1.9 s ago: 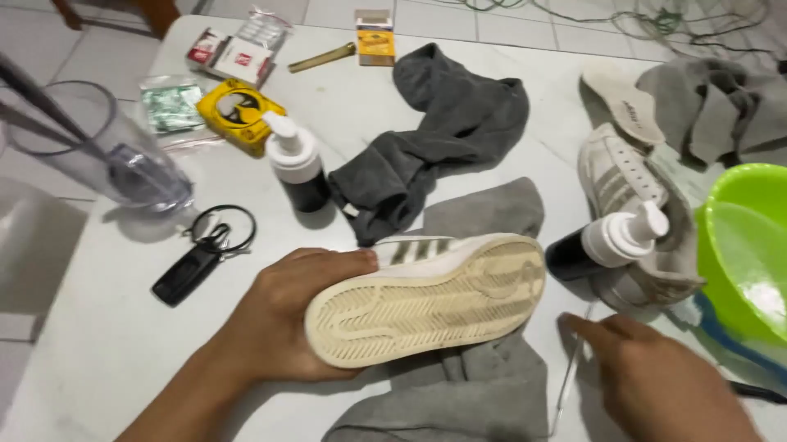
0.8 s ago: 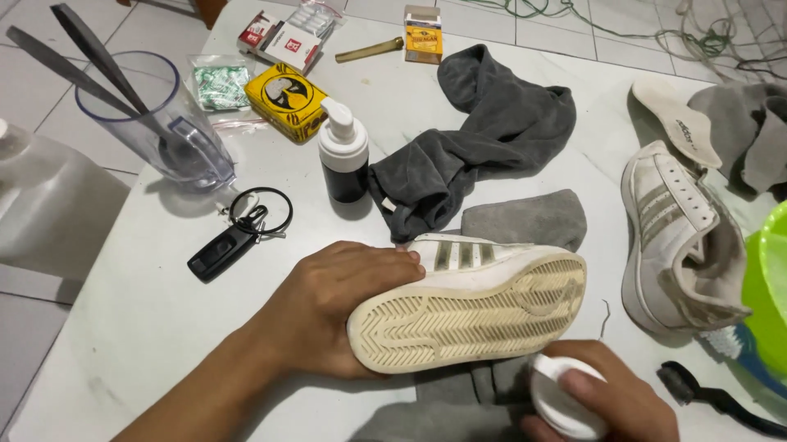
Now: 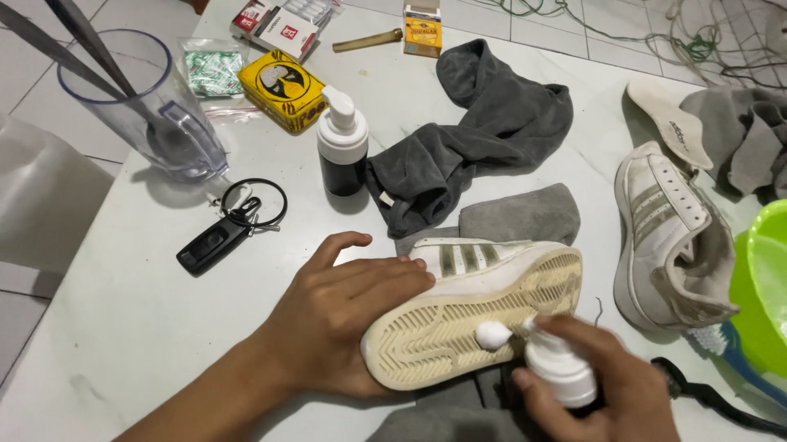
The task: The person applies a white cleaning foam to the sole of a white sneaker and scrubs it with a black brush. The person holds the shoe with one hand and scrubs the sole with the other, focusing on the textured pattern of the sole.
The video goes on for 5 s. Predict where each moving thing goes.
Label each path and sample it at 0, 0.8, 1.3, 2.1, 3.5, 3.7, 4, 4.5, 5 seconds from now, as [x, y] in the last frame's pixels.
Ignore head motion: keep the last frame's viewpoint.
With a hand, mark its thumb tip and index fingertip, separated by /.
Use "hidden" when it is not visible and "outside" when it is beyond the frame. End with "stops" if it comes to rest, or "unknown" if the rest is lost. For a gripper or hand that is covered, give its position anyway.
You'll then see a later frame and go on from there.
white sneaker with grey stripes: [473, 313] [449, 301] [444, 298] [434, 296] [460, 300] [459, 306] [458, 302] [456, 303] [465, 299]
black foam bottle with white pump: [563, 372] [644, 234] stops
black cleaning brush: [721, 403] [721, 403] [707, 408] outside outside outside [567, 321] [576, 327] [592, 296]
left hand: [425, 371]/[432, 281] [382, 358]/[411, 261] [377, 353]/[409, 253] [370, 346]/[402, 252] [397, 371]/[405, 254] [392, 364]/[418, 256] [394, 357]/[422, 268] [398, 367]/[420, 272] [412, 369]/[429, 277]
right hand: [524, 379]/[543, 324] [619, 245]/[751, 202] [709, 420]/[697, 382] outside unknown

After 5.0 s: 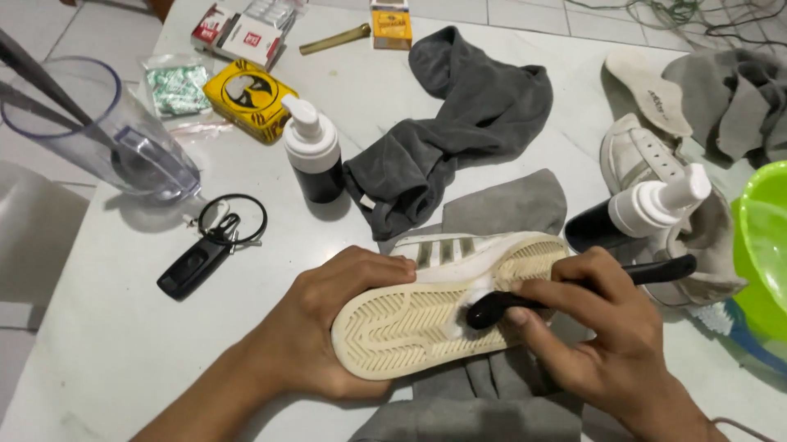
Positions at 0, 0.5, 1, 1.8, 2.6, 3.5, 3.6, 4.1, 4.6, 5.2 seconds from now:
black cleaning brush: [583, 286] [586, 321] [630, 292] [598, 304] [597, 300] [600, 301] [599, 304] [601, 302] [581, 307] [581, 297]
right hand: [512, 309]/[514, 286] [508, 341]/[510, 317] [541, 325]/[543, 301] [516, 329]/[513, 312] [512, 325]/[511, 305] [515, 333]/[514, 313] [511, 327]/[512, 308] [512, 329]/[514, 308] [502, 330]/[506, 307] [504, 332]/[505, 309]

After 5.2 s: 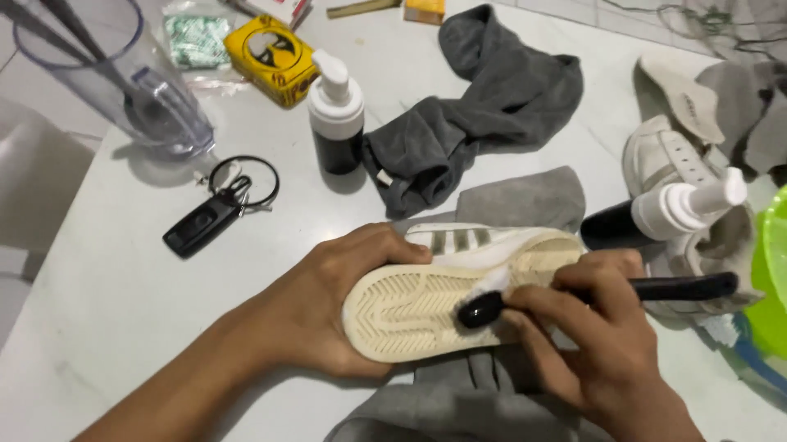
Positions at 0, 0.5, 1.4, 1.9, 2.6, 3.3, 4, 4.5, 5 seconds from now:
white sneaker with grey stripes: [461, 292] [459, 296] [461, 296] [470, 299] [487, 301] [487, 294] [485, 300] [485, 308] [482, 307]
black cleaning brush: [596, 295] [596, 302] [607, 314] [595, 333] [592, 398] [612, 384] [643, 367] [651, 355] [666, 348]
left hand: [404, 365]/[423, 270] [408, 363]/[423, 272] [409, 372]/[423, 268] [427, 380]/[427, 272] [441, 362]/[439, 286] [428, 358]/[434, 287] [424, 352]/[436, 289] [415, 369]/[434, 292] [412, 376]/[432, 294]
right hand: [512, 324]/[515, 300] [514, 335]/[515, 321] [542, 333]/[543, 315] [528, 345]/[531, 327] [513, 363]/[536, 346] [505, 364]/[553, 353] [516, 343]/[560, 337] [533, 333]/[571, 330] [546, 328]/[583, 325]

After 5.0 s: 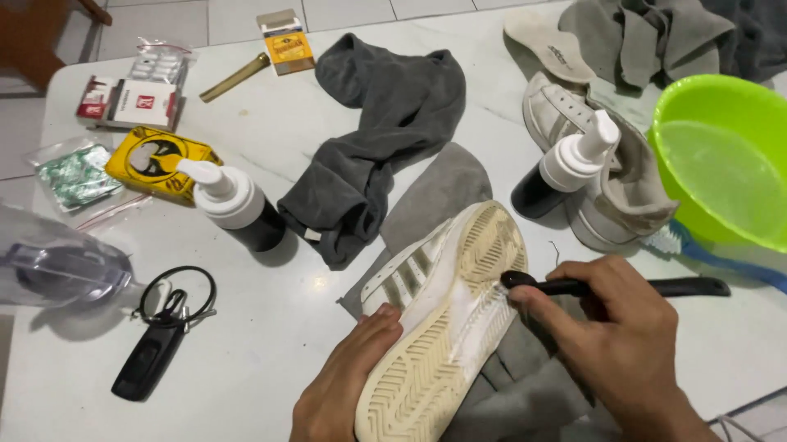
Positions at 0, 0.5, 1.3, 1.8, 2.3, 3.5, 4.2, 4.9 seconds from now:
black cleaning brush: [615, 286] [604, 293] [615, 277] [588, 266] [578, 273] [567, 381] [611, 303] [592, 259]
left hand: [393, 420]/[395, 322] [397, 416]/[398, 322] [413, 429]/[399, 322] [391, 423]/[398, 326] [397, 422]/[399, 329] [397, 435]/[396, 326] [405, 437]/[398, 328] [409, 428]/[403, 328]
right hand: [510, 309]/[541, 293] [501, 323]/[533, 300] [517, 306]/[542, 294] [486, 303]/[516, 289] [474, 313]/[504, 296] [477, 351]/[500, 328] [508, 304]/[530, 283] [503, 311]/[514, 297]

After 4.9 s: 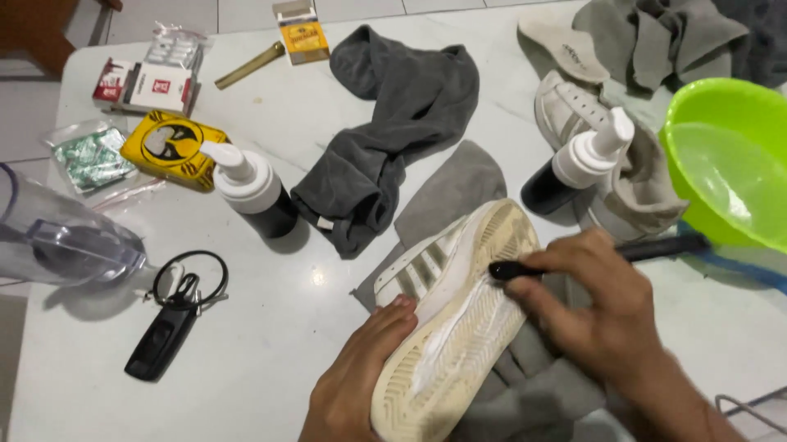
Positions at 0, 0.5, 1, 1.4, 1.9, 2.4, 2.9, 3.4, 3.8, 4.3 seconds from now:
white sneaker with grey stripes: [454, 316] [452, 315] [458, 322] [456, 328] [461, 325] [462, 324] [459, 325] [467, 325] [462, 331] [465, 320]
black cleaning brush: [600, 257] [584, 289] [607, 349] [579, 341] [583, 329] [575, 344] [609, 358] [617, 345] [611, 363] [582, 313]
left hand: [421, 418]/[411, 322] outside/[411, 324] [421, 440]/[418, 327] outside/[413, 326] [425, 430]/[415, 327] [422, 419]/[415, 331] outside/[416, 327] outside/[417, 325] outside/[412, 327] outside/[414, 321]
right hand: [510, 307]/[522, 293] [483, 339]/[497, 315] [486, 390]/[504, 360] [478, 380]/[494, 352] [469, 363]/[493, 339] [472, 389]/[487, 362] [496, 399]/[509, 381] [495, 382]/[512, 364] [497, 404]/[512, 376] [487, 363]/[507, 341]

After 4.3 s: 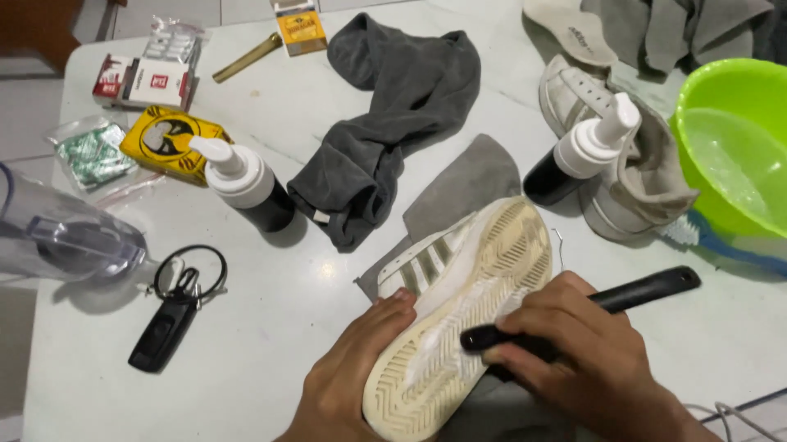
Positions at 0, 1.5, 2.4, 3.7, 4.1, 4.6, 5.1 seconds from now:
black cleaning brush: [582, 308] [549, 360] [564, 339] [584, 290] [542, 308] [572, 277] [546, 290]
left hand: outside/[410, 315] [416, 424]/[412, 322] [414, 433]/[410, 327] [434, 415]/[409, 325] [417, 427]/[410, 327] [427, 434]/[411, 325] [417, 424]/[413, 328]
right hand: [484, 357]/[504, 335] [473, 364]/[480, 345] [477, 339]/[490, 325] [515, 310]/[503, 289] [458, 323]/[481, 289] [502, 279]/[519, 298] [483, 292]/[502, 305]

